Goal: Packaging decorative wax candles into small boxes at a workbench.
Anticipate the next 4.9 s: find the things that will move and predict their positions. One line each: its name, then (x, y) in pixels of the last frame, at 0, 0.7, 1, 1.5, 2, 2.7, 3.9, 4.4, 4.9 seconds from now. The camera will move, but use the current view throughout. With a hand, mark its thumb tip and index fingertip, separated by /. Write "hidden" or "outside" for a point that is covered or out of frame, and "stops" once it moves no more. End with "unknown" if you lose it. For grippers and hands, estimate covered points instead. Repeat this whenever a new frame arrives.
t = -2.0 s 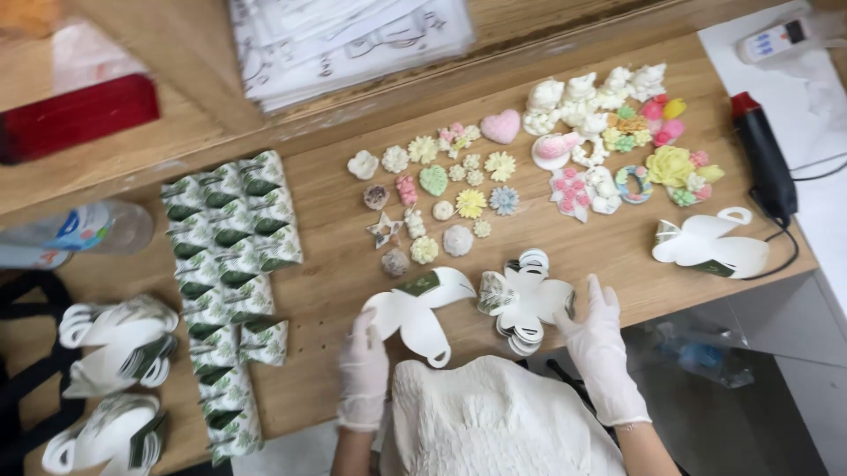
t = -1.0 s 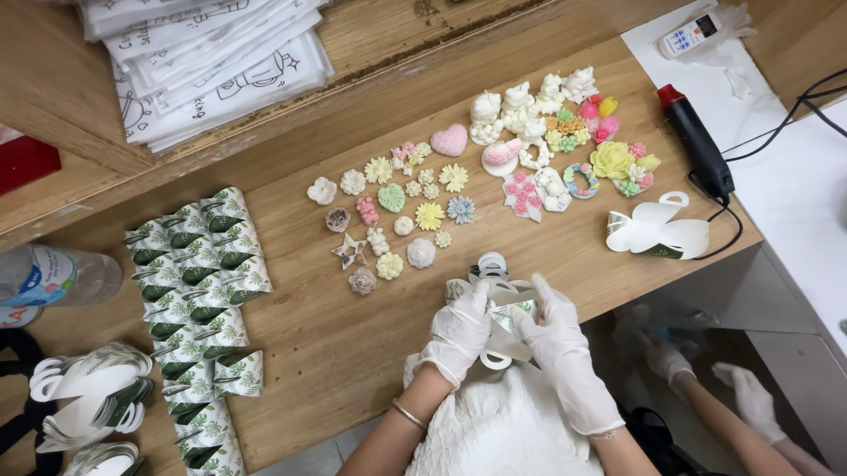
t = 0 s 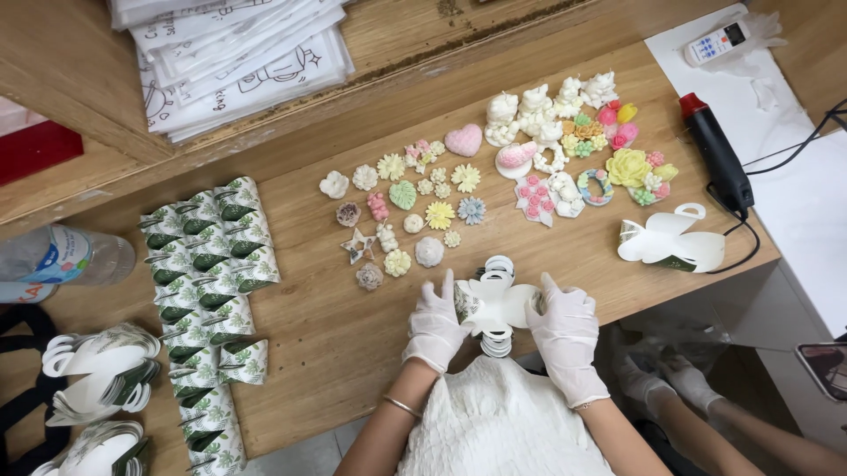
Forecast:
single unfolded paper box blank: (496, 305) (491, 309) (477, 323) (383, 347) (323, 382) (303, 387) stops
stack of unfolded paper box blanks: (496, 308) (485, 318) (462, 337) (365, 368) (311, 393) (303, 389) stops
green leaf-print gift box: (257, 267) (257, 267) (257, 267) (257, 267) (257, 267) (257, 267) (340, 293) (442, 324) (434, 327)
left hand: (471, 324)/(450, 271) (470, 316)/(452, 282) (442, 342)/(429, 312) (351, 373)/(327, 351) (294, 402)/(276, 370) (240, 392)/(205, 367) (334, 305)/(319, 287) (439, 344)/(427, 297) (443, 339)/(422, 311)
right hand: (528, 305)/(543, 278) (528, 325)/(524, 297) (501, 331)/(500, 310) (398, 357)/(397, 310) (403, 380)/(406, 350) (428, 375)/(430, 355) (415, 353)/(428, 307) (433, 338)/(447, 291) (437, 299)/(435, 309)

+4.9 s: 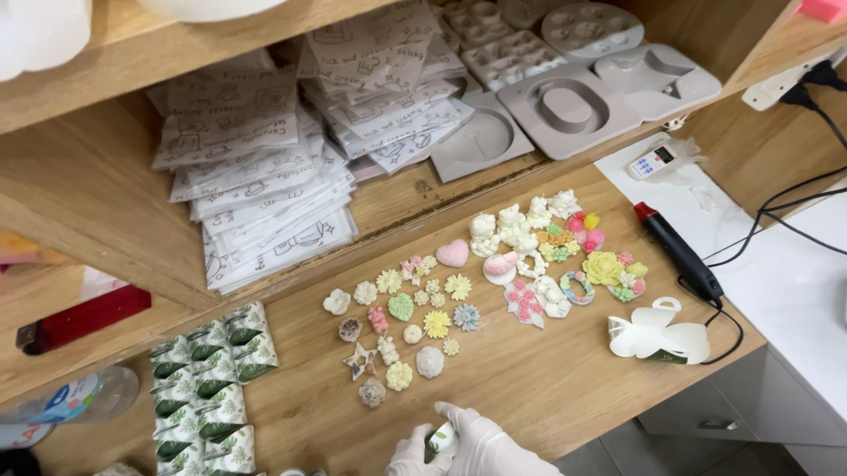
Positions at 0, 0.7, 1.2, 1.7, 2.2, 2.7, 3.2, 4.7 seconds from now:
green leaf-print gift box: (441, 440) (457, 397) (443, 374) (420, 398) (430, 406) (410, 422) (417, 427) (348, 457)
left hand: (452, 453)/(427, 423) (462, 407)/(438, 406) (478, 395)/(427, 354) (427, 388)/(436, 368) (448, 392)/(444, 389) (436, 396)/(431, 397) (423, 387)/(421, 386) (432, 418)/(392, 379)
right hand: (441, 409)/(440, 420) (453, 415)/(473, 373) (448, 401)/(486, 326) (443, 404)/(466, 336) (452, 414)/(463, 353) (444, 420)/(461, 361) (445, 431)/(470, 371) (463, 397)/(463, 369)

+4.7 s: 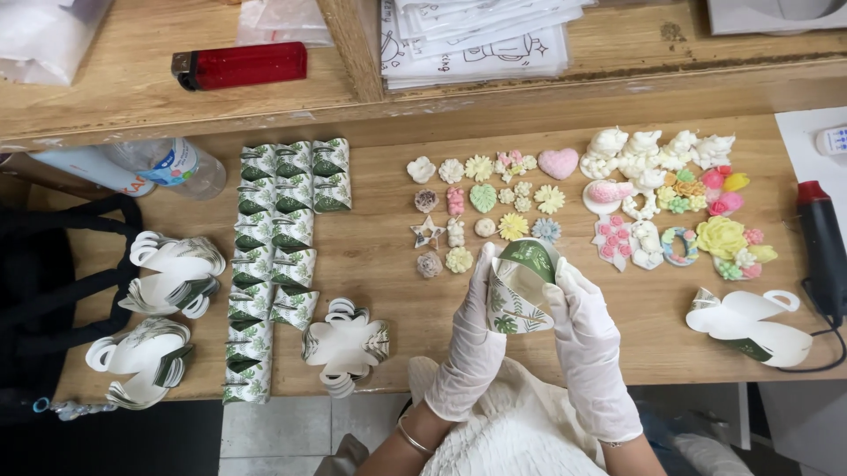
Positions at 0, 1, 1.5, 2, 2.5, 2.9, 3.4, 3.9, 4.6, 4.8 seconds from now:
green leaf-print gift box: (521, 288) (544, 277) (550, 324) (498, 308) (479, 320) (463, 309) stops
small printed plastic bag: hidden (539, 293) (546, 308) (551, 320) (557, 307) (550, 315) (540, 325) (530, 286) (527, 306) (522, 325)
small cream flower candle: hidden (529, 289) hidden hidden hidden hidden (557, 325) (559, 299) hidden hidden
left hand: (506, 301)/(483, 251) (498, 290)/(492, 257) (515, 330)/(520, 291) (468, 315)/(463, 289) (458, 328)/(421, 288) (478, 319)/(470, 277) (525, 310)/(521, 304) (487, 283)/(473, 245) (507, 299)/(525, 286) (507, 322)/(526, 305)
right hand: (550, 294)/(561, 268) (601, 288)/(600, 271) (533, 324)/(545, 311) (543, 327)/(528, 304) (561, 310)/(537, 287) (546, 318)/(546, 287) (544, 324)/(538, 296) (551, 301)/(561, 281) (573, 322)/(577, 296) (545, 328)/(551, 277)

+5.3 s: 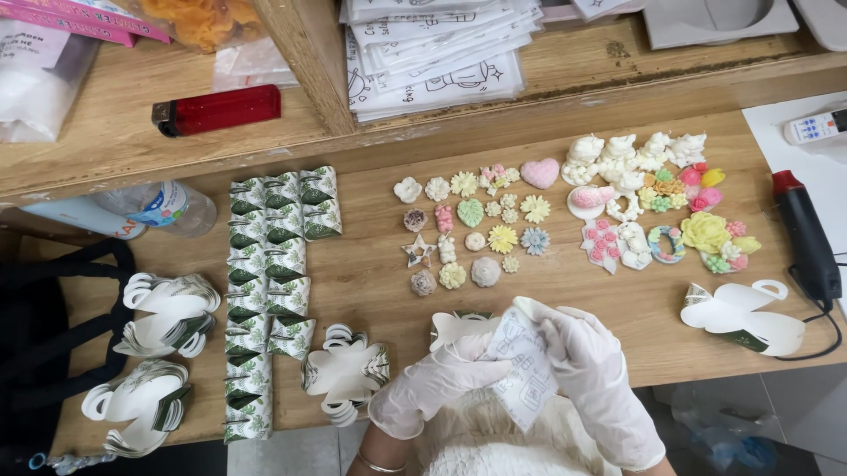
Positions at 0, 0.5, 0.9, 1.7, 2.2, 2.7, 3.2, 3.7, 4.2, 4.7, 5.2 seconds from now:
small printed plastic bag: (524, 361) (533, 304) (501, 319) (477, 330) (488, 346) (392, 321) (383, 326) (394, 328) stops
small cream flower candle: hidden hidden (490, 301) (457, 315) (516, 347) (556, 304) (568, 277) (572, 301) (573, 302) (564, 290) (563, 286)
left hand: (507, 367)/(527, 340) (455, 293)/(496, 310) (463, 285)/(504, 281) (509, 365)/(451, 276) (532, 389)/(471, 294) (390, 328)/(342, 268) (381, 329)/(338, 273) (391, 327)/(348, 274) stops
right hand: (542, 330)/(537, 308) (553, 330)/(543, 312) (518, 376)/(510, 351) (534, 352)/(526, 336) (518, 358)/(505, 328) (555, 313)/(549, 283) (596, 292)/(557, 241) (568, 319)/(569, 267) (547, 319)/(569, 266) (559, 310)/(558, 262) (574, 317)/(559, 249)

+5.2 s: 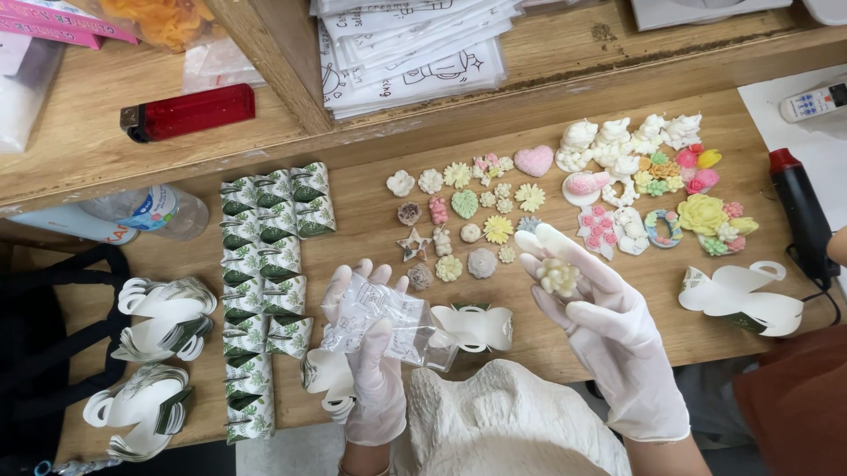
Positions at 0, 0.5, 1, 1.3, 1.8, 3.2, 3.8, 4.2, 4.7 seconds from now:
small printed plastic bag: (385, 327) (387, 326) (388, 327) (393, 324) (365, 345) (447, 320) (486, 325) (489, 323) (476, 312)
small cream flower candle: (557, 278) (572, 281) (588, 274) (582, 261) (527, 261) (511, 253) stops
left hand: (385, 325)/(343, 270) (386, 323)/(345, 271) (387, 325)/(345, 270) (392, 323)/(350, 268) (365, 343)/(317, 293) (448, 344)/(418, 251) (469, 302)/(469, 285) (456, 284)/(470, 279) (434, 279)/(442, 268)
right hand: (568, 309)/(553, 239) (579, 300)/(575, 251) (571, 294)/(581, 246) (561, 269)/(582, 244) (519, 272)/(533, 255) (518, 287)/(488, 278) (509, 300)/(505, 274) (519, 276)/(515, 275) (515, 288)/(501, 279)

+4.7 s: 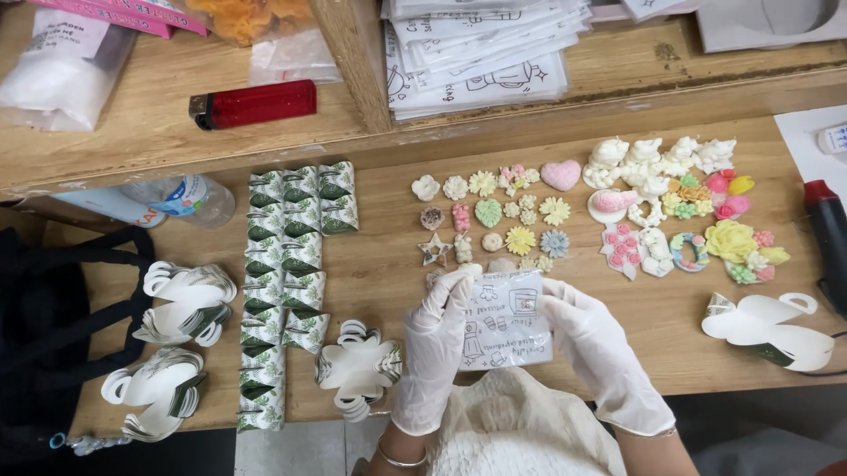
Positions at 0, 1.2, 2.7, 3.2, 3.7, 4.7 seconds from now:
green leaf-print gift box: (492, 336) (492, 336) (492, 336) (492, 336) (492, 336) (476, 352)
small printed plastic bag: (504, 320) (498, 312) outside hidden hidden hidden
left hand: (466, 285)/(473, 274) (455, 274)/(450, 280) (430, 286)/(421, 289) unknown
right hand: (543, 298)/(528, 288) (527, 319)/(522, 283) outside outside outside (504, 329)/(513, 296)

